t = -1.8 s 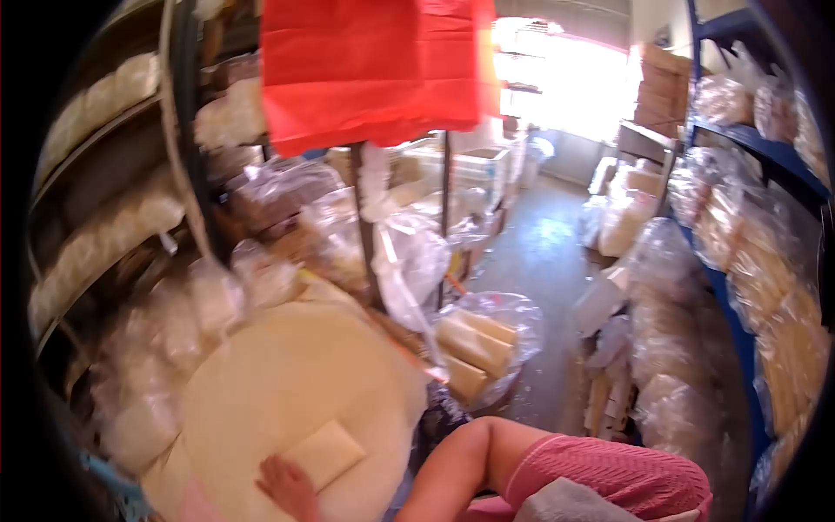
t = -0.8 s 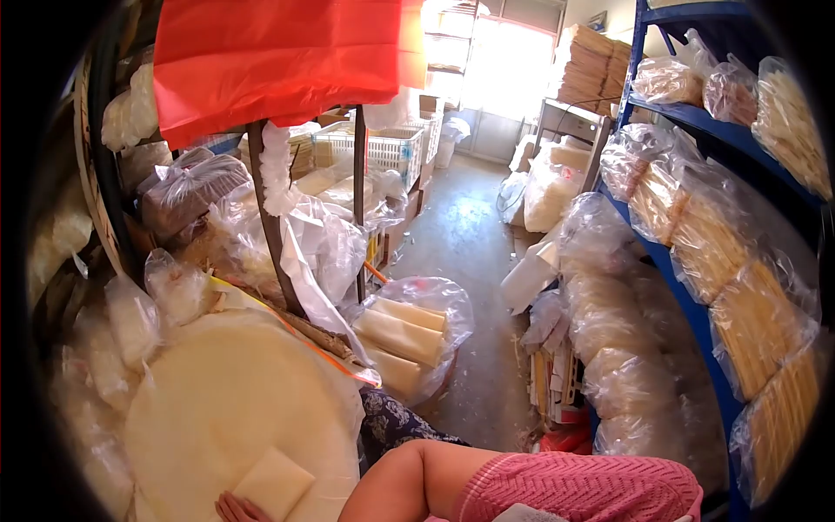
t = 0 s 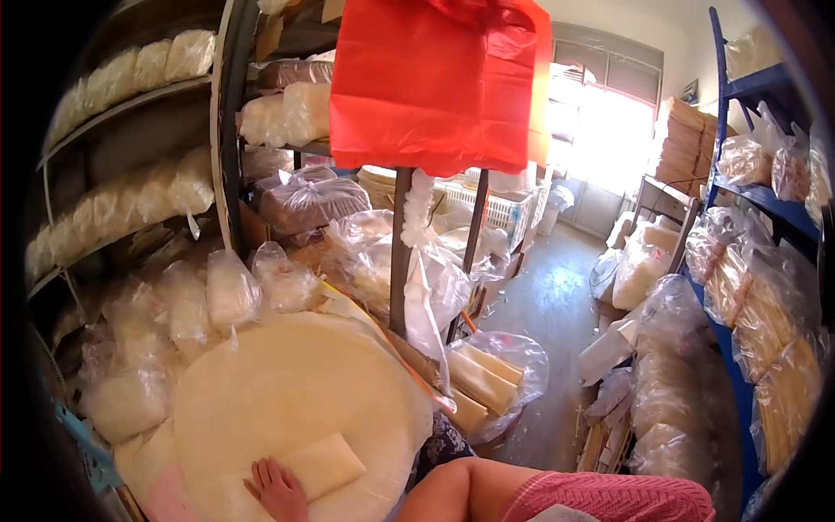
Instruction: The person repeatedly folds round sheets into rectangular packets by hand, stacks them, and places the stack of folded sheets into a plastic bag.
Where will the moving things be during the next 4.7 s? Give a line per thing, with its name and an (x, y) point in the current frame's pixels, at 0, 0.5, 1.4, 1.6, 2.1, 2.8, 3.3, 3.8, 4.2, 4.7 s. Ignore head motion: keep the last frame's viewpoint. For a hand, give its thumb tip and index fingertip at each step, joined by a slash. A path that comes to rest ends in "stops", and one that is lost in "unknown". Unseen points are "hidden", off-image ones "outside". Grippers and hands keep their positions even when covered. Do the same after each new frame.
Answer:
folded pale yellow sheet: (320, 468) (320, 468) (219, 505) (183, 521) stops
thin pale yellow sheet: (290, 394) (290, 394) (290, 394) (290, 394) (292, 418) (319, 401) (215, 317) (303, 435) (279, 401) (288, 418)
left hand: (286, 475)/(271, 463) (286, 475)/(271, 464) outside outside outside (316, 516)/(309, 504) (300, 494)/(276, 477) (214, 496)/(213, 482) (303, 447)/(293, 419) (219, 505)/(205, 494)
right hand: outside (317, 486)/(293, 476) (345, 520)/(321, 505) (373, 517)/(340, 499) (348, 483)/(335, 470) (338, 477)/(316, 474) (205, 240)/(204, 231) (377, 485)/(352, 484) (385, 496)/(355, 490) (389, 494)/(353, 489)

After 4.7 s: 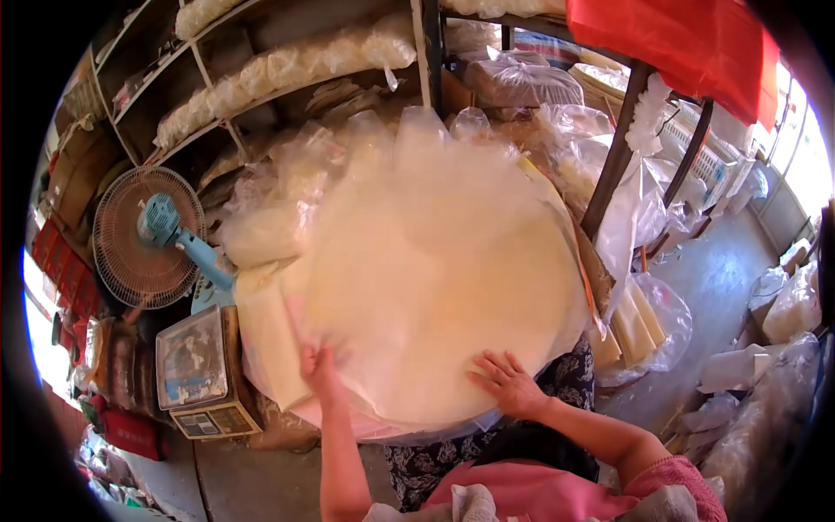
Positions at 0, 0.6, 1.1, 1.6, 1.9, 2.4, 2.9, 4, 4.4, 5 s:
thin pale yellow sheet: (437, 281) (443, 302) (454, 296) (443, 326) (428, 323) (419, 326) (428, 319) (415, 347) (421, 332) (397, 331)
left hand: (329, 343)/(320, 329) (372, 334)/(359, 307) (488, 366)/(484, 336) (473, 374)/(463, 362) (451, 372)/(461, 366) (430, 377)/(407, 343) (422, 386)/(409, 364) (420, 393)/(426, 369) (416, 332)/(410, 308) (423, 373)/(406, 361)
right hand: (500, 392)/(472, 373) (538, 358)/(530, 358) (540, 364)/(534, 364) (533, 337)/(527, 311) (463, 348)/(459, 319) (485, 305)/(492, 278) (477, 301)/(461, 285) (464, 396)/(438, 376) (479, 336)/(491, 323) (456, 366)/(452, 340)

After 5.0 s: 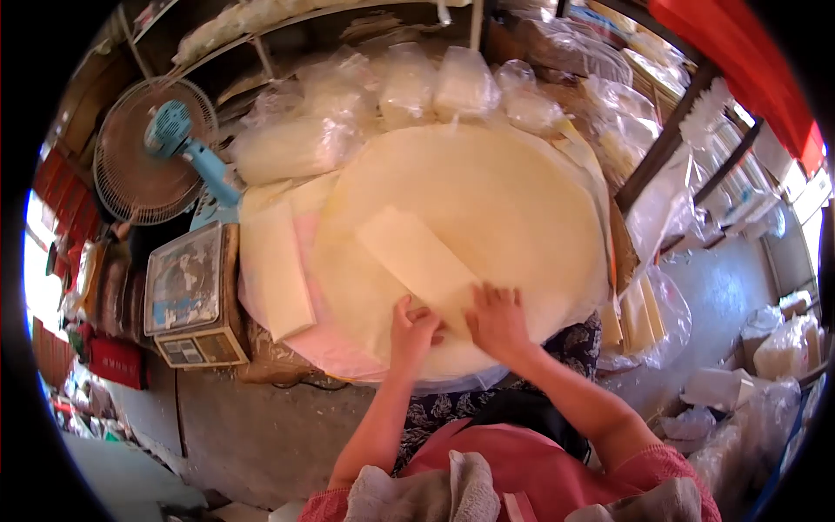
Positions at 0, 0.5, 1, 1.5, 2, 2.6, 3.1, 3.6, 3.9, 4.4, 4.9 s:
thin pale yellow sheet: (424, 265) (262, 259) (287, 266) stops
thin pale yellow sheet: (476, 215) (476, 215) (447, 244) (448, 241) (452, 249) (478, 160) (475, 248) (474, 256) (479, 261) (498, 243) (511, 252)
left hand: (439, 317)/(419, 301) (260, 290)/(242, 261) (283, 299)/(276, 278) (361, 340)/(367, 327) (400, 364)/(412, 355) (434, 358)/(434, 335) (407, 318)/(372, 277) (332, 300)/(333, 313) (296, 316)/(307, 314) (463, 290)/(459, 259) (498, 312)/(507, 286)
right hand: (473, 315)/(473, 287) (479, 376)/(462, 346) (478, 331)/(484, 330) (475, 337)/(486, 338) (478, 338)/(484, 341) (553, 99)/(545, 101) (499, 365)/(498, 356) (516, 369)/(502, 354) (545, 367)/(529, 356) (579, 310)/(575, 309) (622, 315)/(623, 291)

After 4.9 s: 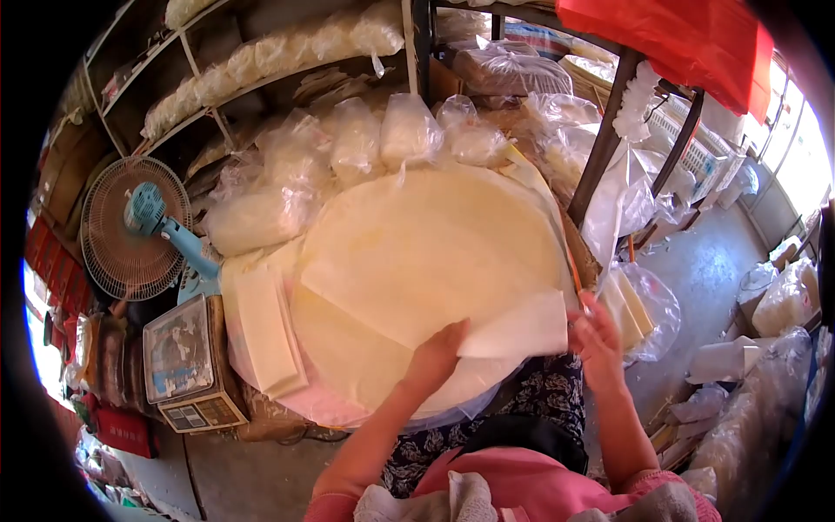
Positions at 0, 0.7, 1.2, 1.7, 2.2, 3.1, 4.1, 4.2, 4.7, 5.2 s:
thin pale yellow sheet: (444, 294) (413, 295) (401, 286) (403, 314) (406, 316) (410, 306) (423, 320) (419, 320) (389, 324) (377, 334)
left hand: (463, 345)/(467, 321) (386, 328)/(341, 307) (437, 356)/(426, 353) (407, 365)/(392, 350) (406, 373)/(386, 334) (439, 375)/(447, 364) (410, 313)/(404, 298) (412, 318)/(411, 303) (408, 373)/(395, 357) (391, 392)/(377, 372)
right hand: (580, 326)/(580, 302) (532, 344)/(533, 327) (508, 334)/(507, 291) (436, 345)/(439, 312) (469, 301)/(479, 284) (446, 323)/(459, 286) (471, 314)/(470, 285) (471, 319)/(464, 295) (436, 368)/(427, 343) (462, 313)/(454, 281)

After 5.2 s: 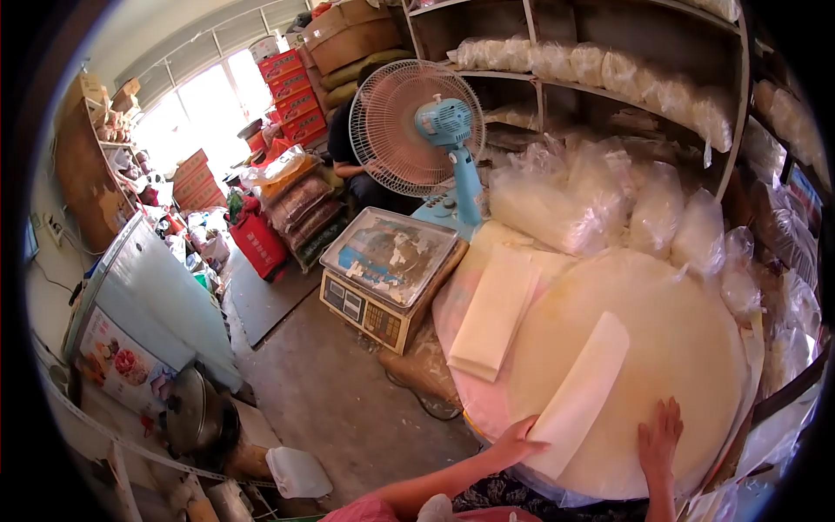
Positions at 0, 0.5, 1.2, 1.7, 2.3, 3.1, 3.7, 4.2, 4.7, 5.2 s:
thin pale yellow sheet: (579, 394) hidden hidden (585, 384) (498, 312) (505, 317) stops
thin pale yellow sheet: (652, 359) (652, 359) (652, 359) (652, 359) (652, 359) (636, 382) (674, 381) (657, 392) (660, 401) (647, 403)
right hand: (643, 430)/(661, 403) (647, 422)/(663, 398) (645, 429)/(660, 404) (644, 435)/(659, 411) (623, 446)/(640, 422) (606, 456)/(613, 447) (646, 484)/(648, 468) (622, 508)/(630, 490) (650, 498)/(646, 493) (682, 485)/(709, 458)

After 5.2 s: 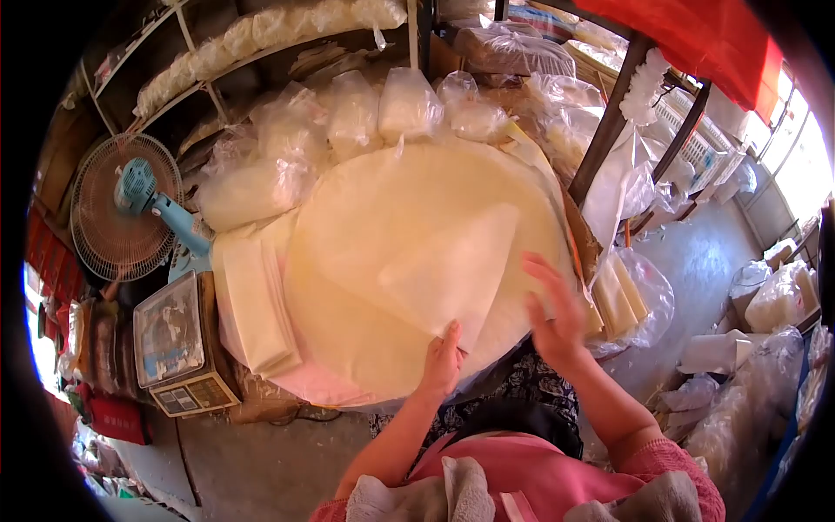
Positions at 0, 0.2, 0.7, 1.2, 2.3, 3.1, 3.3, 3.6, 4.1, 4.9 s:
thin pale yellow sheet: (437, 268) (427, 287) (435, 288) (411, 269) (413, 310) (427, 293) (396, 291) (297, 280) (253, 304) hidden
stack of folded sheets: hidden hidden hidden hidden hidden hidden hidden hidden (262, 311) (568, 271)
left hand: (459, 327)/(465, 326) (457, 339)/(464, 339) (425, 349)/(408, 304) (408, 348)/(411, 349) (418, 355)/(421, 334) (401, 288)/(386, 270) (397, 340)/(387, 329) (284, 336)/(260, 312) (256, 328)/(259, 326) (560, 335)/(530, 292)
right hand: (522, 305)/(527, 263) (461, 314)/(467, 282) (515, 251)/(531, 233) (441, 288)/(444, 250) (468, 361)/(447, 336) (458, 297)/(452, 269) (444, 333)/(447, 309) (432, 349)/(425, 323) (444, 348)/(437, 319) (565, 322)/(562, 279)

